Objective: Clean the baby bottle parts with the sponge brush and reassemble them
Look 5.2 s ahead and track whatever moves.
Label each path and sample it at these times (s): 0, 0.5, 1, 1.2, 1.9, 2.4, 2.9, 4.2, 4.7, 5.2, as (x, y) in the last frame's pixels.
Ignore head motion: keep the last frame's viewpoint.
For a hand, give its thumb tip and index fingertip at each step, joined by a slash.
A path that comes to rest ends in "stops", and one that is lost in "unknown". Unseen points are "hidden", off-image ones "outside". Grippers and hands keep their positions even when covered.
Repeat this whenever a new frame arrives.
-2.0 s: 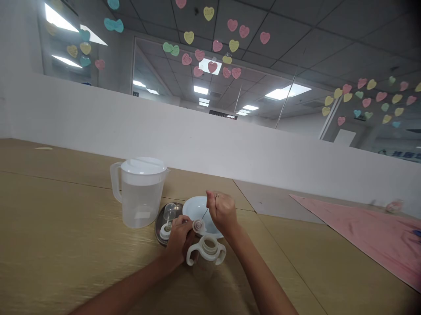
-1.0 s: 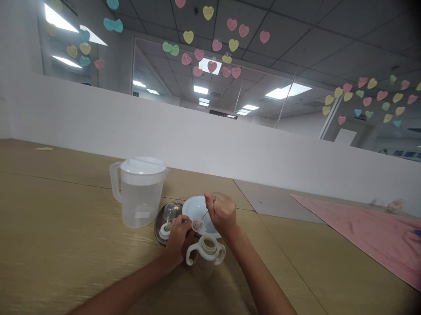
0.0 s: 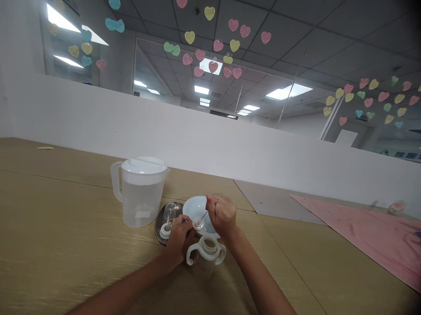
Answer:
right hand: (209, 197)/(207, 211) (209, 197)/(208, 213) (207, 199)/(208, 216) (208, 199)/(209, 217) (208, 199)/(208, 214) (206, 202)/(209, 219) (202, 205)/(207, 221) (187, 207)/(193, 214) stops

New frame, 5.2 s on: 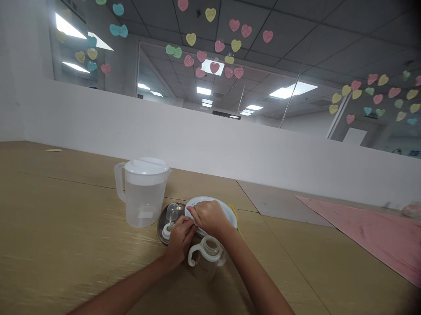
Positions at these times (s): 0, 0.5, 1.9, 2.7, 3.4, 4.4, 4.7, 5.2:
thin wire cleaning brush: hidden hidden hidden hidden hidden (197, 214) (198, 213) (203, 202)
right hand: (188, 210)/(197, 217) (186, 208)/(195, 220) (190, 216)/(184, 215) (195, 220)/(192, 225) (194, 218)/(193, 219) (196, 203)/(194, 206) (197, 204)/(196, 206) (224, 185)/(222, 189)

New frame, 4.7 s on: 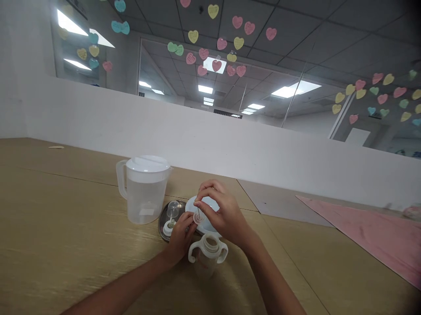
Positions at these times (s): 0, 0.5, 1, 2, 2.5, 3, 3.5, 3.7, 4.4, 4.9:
thin wire cleaning brush: (199, 210) (204, 199) (220, 193) (211, 208) (207, 213) stops
clear bottle straw with disc top and white weight: (197, 218) (199, 221) (203, 218) (201, 220) (199, 217) (212, 209) (211, 203) (211, 201) (210, 191) (198, 211)
white screw collar with nipple: (168, 227) (168, 227) (168, 227) (168, 227) (168, 227) (168, 227) (168, 227) (168, 227) (168, 227) (174, 220)
left hand: (196, 221)/(202, 224) (200, 222)/(202, 227) (200, 221)/(204, 226) (201, 222)/(204, 226) (201, 222)/(204, 225) (197, 219)/(203, 217) (197, 219)/(204, 218) (197, 219)/(204, 219) (196, 221)/(201, 218) (175, 223)/(178, 222)
right hand: (198, 202)/(196, 204) (224, 184)/(223, 187) (230, 185)/(230, 188) (223, 201)/(222, 204) (201, 225)/(199, 221) (214, 215)/(212, 215) (217, 224)/(219, 228) (216, 226)/(218, 229) (212, 195)/(210, 200) (203, 215)/(203, 224)

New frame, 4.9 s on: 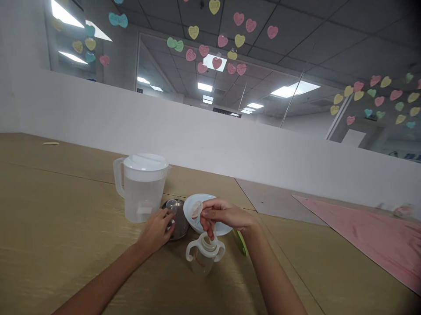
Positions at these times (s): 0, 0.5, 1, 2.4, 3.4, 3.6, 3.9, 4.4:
clear bottle straw with disc top and white weight: (197, 210) (198, 208) (210, 227) (208, 240) stops
white screw collar with nipple: (172, 219) (177, 212) (179, 207) (188, 218) (187, 220) (186, 220) (186, 220) (191, 221)
left hand: (173, 221)/(176, 220) (175, 210)/(175, 211) (171, 211)/(174, 210) (181, 218)/(185, 214) (183, 220)/(185, 221) (184, 220)/(184, 225) (184, 220)/(185, 220) (184, 227)/(188, 216)
right hand: (202, 214)/(201, 223) (202, 211)/(200, 218) (213, 250)/(203, 233) (190, 214)/(188, 209) (186, 220)/(186, 220) (190, 221)/(187, 222) (187, 220)/(188, 222) (192, 217)/(192, 218)

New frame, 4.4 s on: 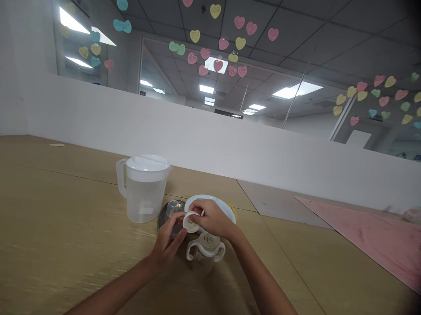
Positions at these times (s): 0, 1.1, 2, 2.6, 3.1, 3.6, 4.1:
white screw collar with nipple: (191, 221) (183, 219) (185, 218) (182, 217) (183, 216) (180, 220) (178, 214)
left hand: (185, 228)/(189, 216) (182, 217)/(182, 218) (185, 218)/(183, 214) (182, 215)/(180, 214) (182, 216)/(179, 214) (182, 217)/(180, 220) (175, 214)/(174, 209)
right hand: (193, 218)/(193, 218) (187, 218)/(183, 218) (189, 217)/(180, 215) (187, 219)/(179, 213) (189, 215)/(181, 213) (189, 220)/(181, 223) (187, 204)/(181, 200)

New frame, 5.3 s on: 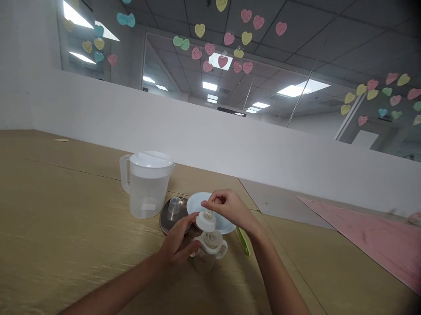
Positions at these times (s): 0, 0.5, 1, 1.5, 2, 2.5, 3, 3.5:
white screw collar with nipple: (206, 220) (212, 233) (210, 235) (209, 234) (210, 235) (207, 229) (208, 236) (207, 237)
left hand: (197, 240)/(198, 214) (204, 253)/(205, 228) (205, 251)/(197, 241) (205, 249)/(202, 244) (205, 250)/(205, 241) (202, 251)/(205, 230) (204, 249)/(203, 238) (177, 207)/(180, 203)
right hand: (202, 204)/(209, 211) (210, 223)/(211, 226) (217, 228)/(207, 226) (206, 224)/(219, 223) (200, 227)/(202, 213) (199, 237)/(201, 217) (195, 226)/(206, 220) (194, 233)/(204, 222)

